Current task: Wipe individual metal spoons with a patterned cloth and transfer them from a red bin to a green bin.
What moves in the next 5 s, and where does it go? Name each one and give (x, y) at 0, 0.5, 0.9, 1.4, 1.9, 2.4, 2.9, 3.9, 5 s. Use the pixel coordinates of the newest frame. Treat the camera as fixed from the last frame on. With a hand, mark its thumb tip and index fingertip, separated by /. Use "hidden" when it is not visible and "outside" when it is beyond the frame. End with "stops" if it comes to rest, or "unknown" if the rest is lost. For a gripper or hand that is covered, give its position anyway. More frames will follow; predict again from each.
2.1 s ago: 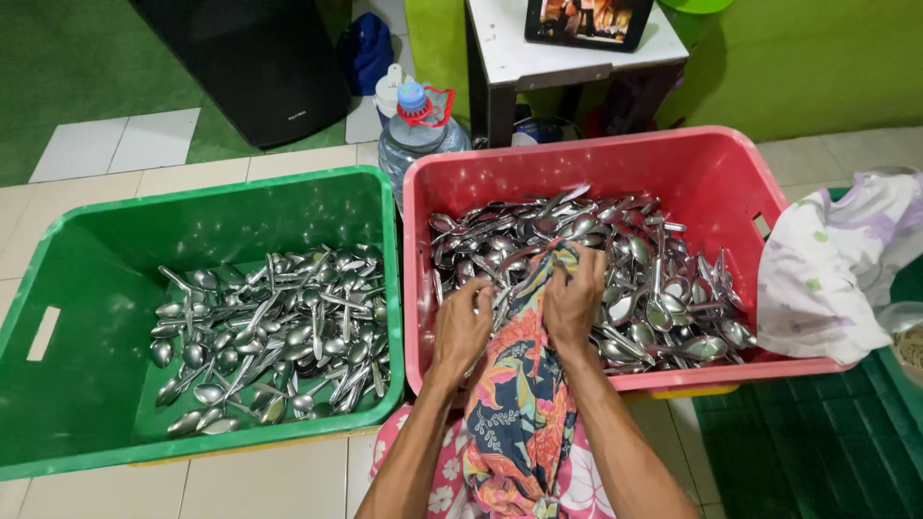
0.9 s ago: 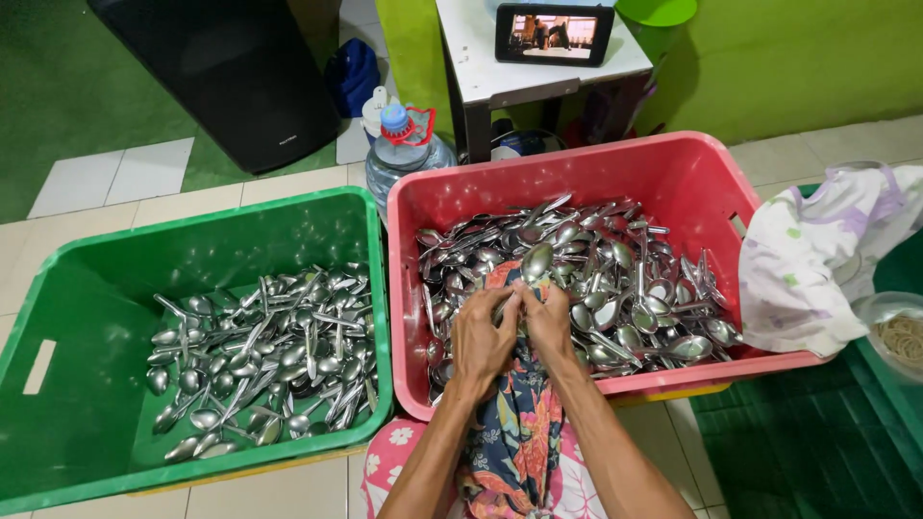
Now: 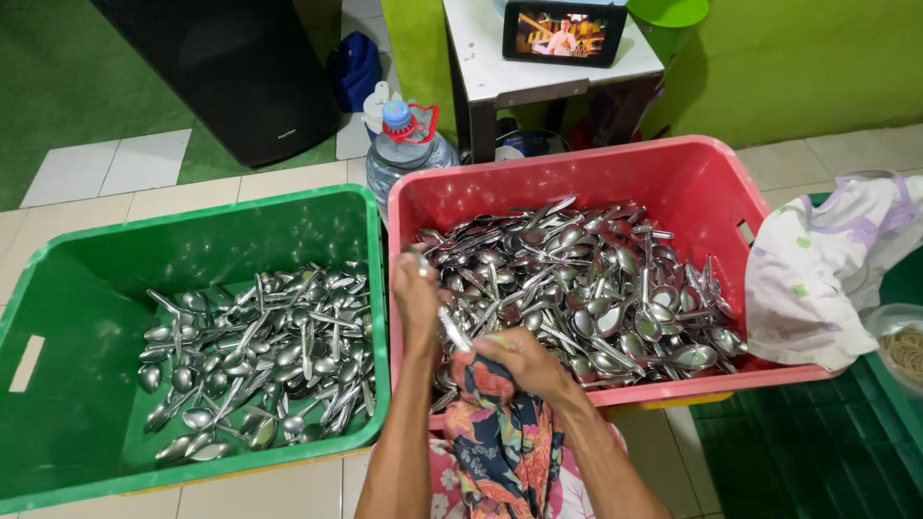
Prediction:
floral patterned cloth: (502, 432) (496, 419) (497, 432) (506, 429) (502, 434) (505, 427) (506, 431) (510, 402) (512, 400)
bunch of metal spoons: (438, 303) (452, 298) (440, 302) (440, 291) (448, 287) (440, 288) (479, 276) (473, 292) (450, 266)
left hand: (404, 256)/(430, 249) (443, 257)/(466, 246) (419, 255)/(433, 251) (466, 260)/(459, 263) (459, 262)/(457, 262) (429, 259)/(438, 263) (494, 285)/(513, 290) (464, 310)/(475, 320) (455, 296)/(463, 311)
right hand: (469, 350)/(480, 376) (468, 321)/(451, 283) (466, 353)/(453, 322) (460, 334)/(455, 291) (461, 328)/(461, 307) (461, 355)/(473, 345) (487, 327)/(482, 306) (528, 267)/(540, 258) (551, 290)/(540, 295)

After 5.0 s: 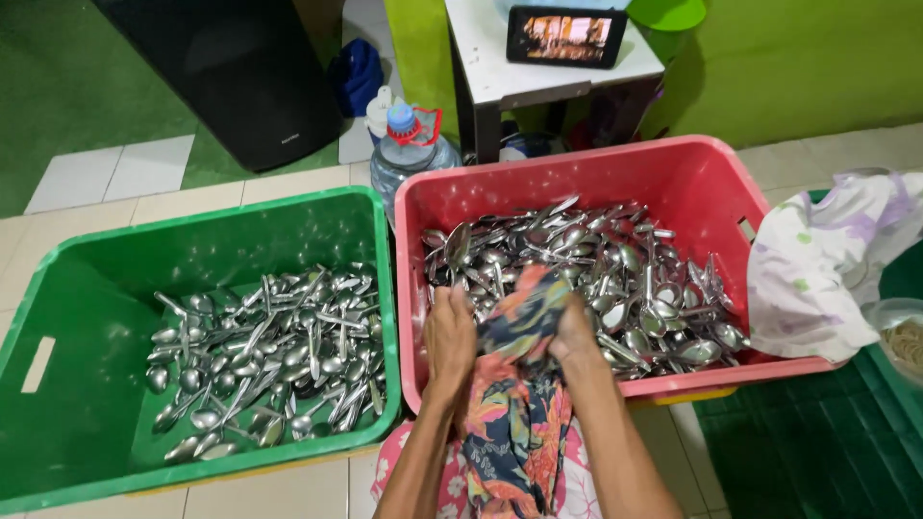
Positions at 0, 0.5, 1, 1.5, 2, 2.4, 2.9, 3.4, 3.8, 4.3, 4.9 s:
floral patterned cloth: (516, 396) (507, 383) (517, 377) (516, 402) (517, 400) (520, 397) (510, 402) (500, 413) (497, 400) (495, 431) (501, 412)
bunch of metal spoons: (456, 262) (437, 246) (447, 243) (511, 304) (516, 297) (513, 303) (536, 261) (457, 272) (444, 285) (443, 282) (461, 301)
left hand: (461, 292)/(469, 307) (479, 285)/(464, 301) (484, 274)/(475, 289) (505, 325)/(505, 346) (513, 311)/(512, 346) (514, 325)/(514, 353) (492, 285)/(487, 290) (442, 256)/(452, 238) (424, 249)/(458, 252) (414, 246)/(444, 246) (459, 261)/(453, 262)
right hand: (555, 288)/(544, 292) (540, 294)/(522, 290) (532, 289)/(512, 294) (527, 274)/(529, 288) (570, 275)/(537, 304) (554, 281)/(539, 291) (549, 283)/(536, 287) (484, 321)/(481, 341) (505, 293)/(504, 277) (465, 338)/(456, 333) (505, 289)/(490, 289)

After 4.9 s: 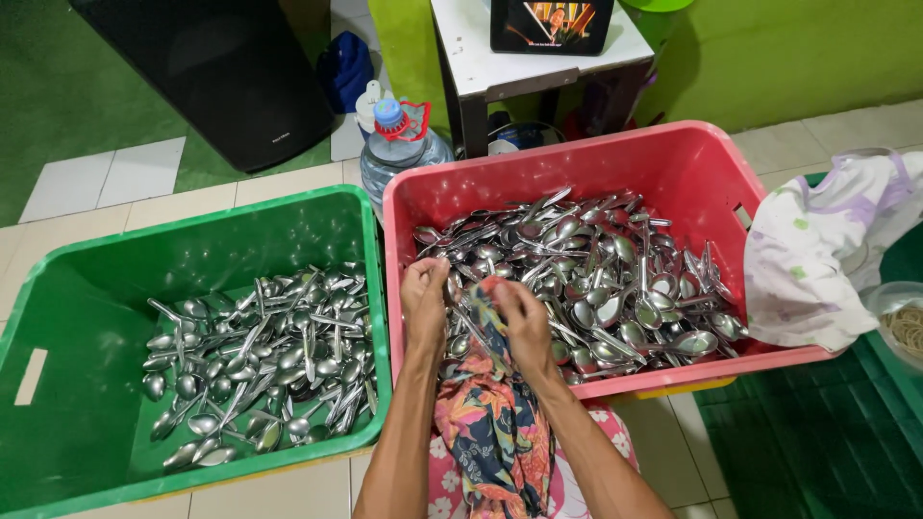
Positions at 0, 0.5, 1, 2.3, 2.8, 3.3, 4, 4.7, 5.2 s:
floral patterned cloth: (493, 411) (498, 429) (495, 411) (510, 377) (562, 395) (609, 387) (551, 388) (581, 343) (557, 355)
bunch of metal spoons: (450, 300) (467, 279) (290, 279) hidden hidden hidden hidden hidden hidden
left hand: (446, 260)/(441, 260) (474, 277)/(492, 283) (308, 283)/(320, 292) (418, 296)/(459, 286) (487, 291)/(473, 273) (573, 363)/(568, 358) (461, 312)/(482, 312) (549, 337)/(555, 327) (517, 317)/(536, 312)
right hand: (492, 286)/(478, 287) (457, 314)/(458, 323) (477, 327)/(471, 302) (626, 361)/(604, 350) unknown

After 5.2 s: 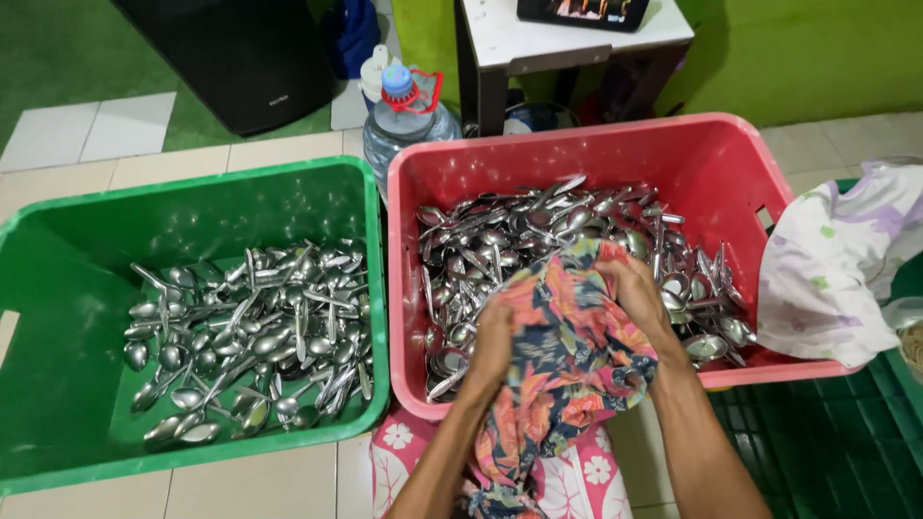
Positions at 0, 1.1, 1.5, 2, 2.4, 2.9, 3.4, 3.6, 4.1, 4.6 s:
floral patterned cloth: (562, 353) (559, 353) (545, 340) (533, 298) (594, 301) (605, 313) (582, 342) (568, 342) (527, 373) (515, 384)
bunch of metal spoons: hidden hidden hidden hidden hidden hidden hidden hidden (463, 269) (485, 292)
left hand: (525, 312)/(544, 307) (490, 358)/(519, 365) (513, 228)/(540, 215) (472, 255)/(505, 248) (595, 292)/(601, 287) (444, 248)/(445, 243) (468, 279)/(465, 277) (465, 284)/(464, 288) (460, 300)/(468, 300) (478, 312)/(488, 325)
right hand: (594, 260)/(596, 277) (648, 275)/(631, 236) (601, 266)/(596, 223) (683, 197)/(668, 162) (688, 191)/(620, 179) (679, 255)/(678, 224) (638, 249)/(631, 256) (642, 250)/(621, 255) (558, 267)/(560, 271) (504, 272)/(513, 256)

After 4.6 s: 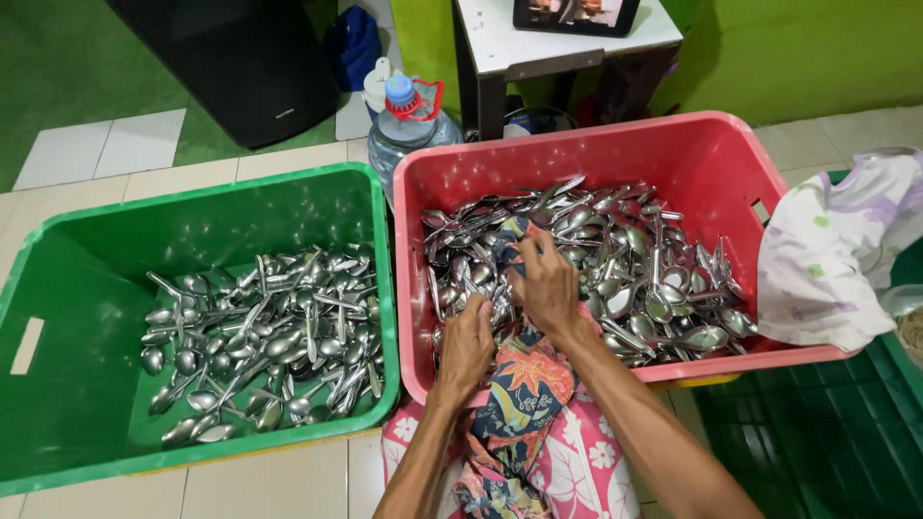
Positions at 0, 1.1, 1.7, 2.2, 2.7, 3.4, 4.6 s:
bunch of metal spoons: (490, 288) (506, 302) (513, 288) (515, 287) (512, 289) (513, 292) (444, 245)
left hand: (484, 307)/(494, 320) (482, 299)/(507, 305) (527, 337)/(520, 338) (533, 335)/(522, 312) (525, 328)/(525, 330) (532, 295)/(509, 260) (456, 267)/(464, 258)
right hand: (509, 270)/(517, 254) (545, 244)/(546, 249) (558, 241)/(561, 253) (553, 227)/(572, 257) (556, 236)/(555, 254) (549, 241)/(548, 257) (528, 258)/(530, 240)

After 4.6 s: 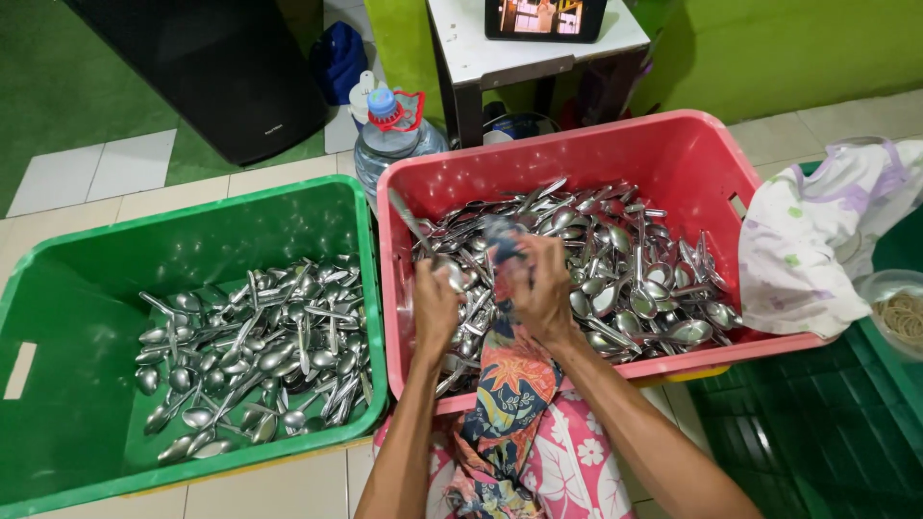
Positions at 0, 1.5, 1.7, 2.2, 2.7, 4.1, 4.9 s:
floral patterned cloth: (511, 378) (510, 377) (510, 382) (516, 365) (504, 387) (508, 395) (503, 397)
bunch of metal spoons: (427, 252) (473, 309) (463, 298) (477, 307) (452, 285) (476, 307) (440, 269)
left hand: (441, 273)/(448, 264) (483, 321)/(478, 315) (469, 309)/(468, 308) (465, 313)/(474, 320) (440, 302)/(457, 309) (476, 321)/(476, 326) (466, 277)/(490, 282)
right hand: (509, 260)/(511, 243) (517, 242)/(511, 223) (496, 265)/(491, 252) (548, 233)/(551, 222) (486, 272)/(474, 291) (515, 313)/(489, 291) (487, 314)/(504, 311)

